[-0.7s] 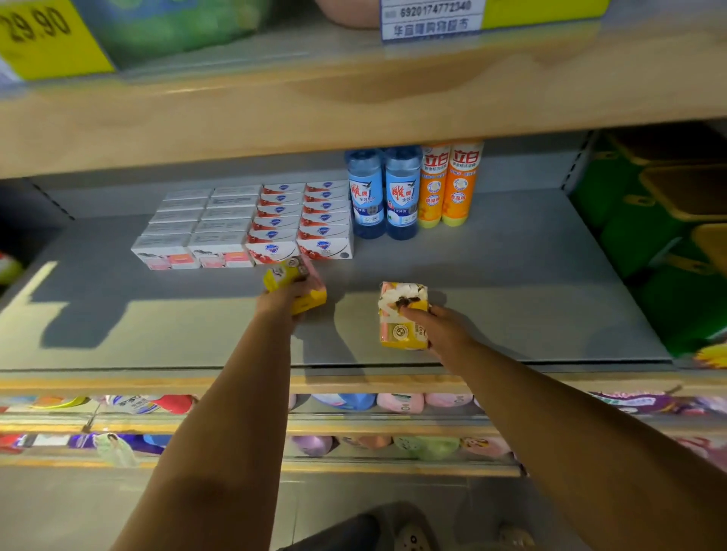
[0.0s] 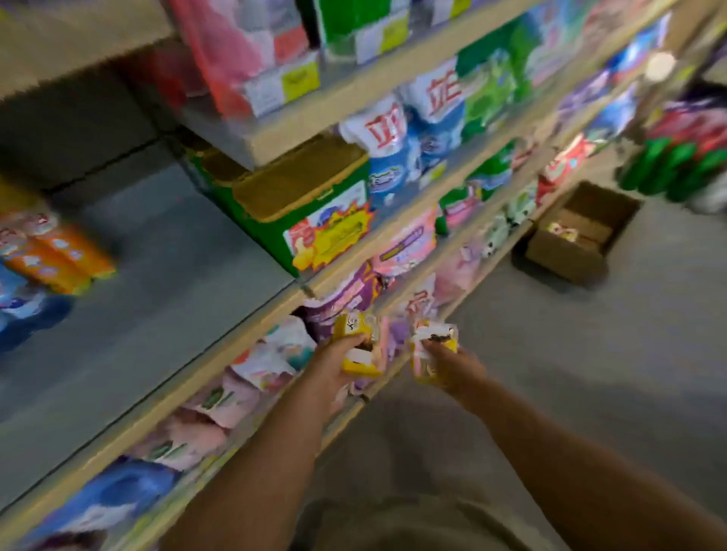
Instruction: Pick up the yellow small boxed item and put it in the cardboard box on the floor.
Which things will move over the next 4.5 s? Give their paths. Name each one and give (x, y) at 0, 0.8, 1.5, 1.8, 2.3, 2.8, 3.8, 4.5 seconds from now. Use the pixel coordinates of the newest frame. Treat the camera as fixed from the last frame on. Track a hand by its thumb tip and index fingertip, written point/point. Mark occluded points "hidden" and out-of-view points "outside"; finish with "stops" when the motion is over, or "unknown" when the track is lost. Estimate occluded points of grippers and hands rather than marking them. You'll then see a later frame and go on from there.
small yellow and pink boxed item: (361, 342) (562, 284) (619, 174) (632, 137) (601, 165) (586, 203) (584, 222) (570, 220)
small yellow and pink boxed item: (434, 349) (692, 343) (722, 181) (724, 141) (650, 181) (590, 240) (589, 241) hidden
left hand: (366, 339)/(367, 340) (574, 283)/(557, 286) (630, 170)/(612, 174) (641, 133)/(628, 137) (607, 160)/(597, 163) (591, 201)/(585, 203) (571, 203)/(566, 194) (564, 208)/(556, 203)
right hand: (422, 347)/(418, 344) (671, 341)/(674, 349) (707, 182)/(709, 198) (709, 144)/(710, 160) (640, 184)/(642, 193) (582, 240)/(586, 248) (588, 219)/(585, 225) (575, 221)/(576, 225)

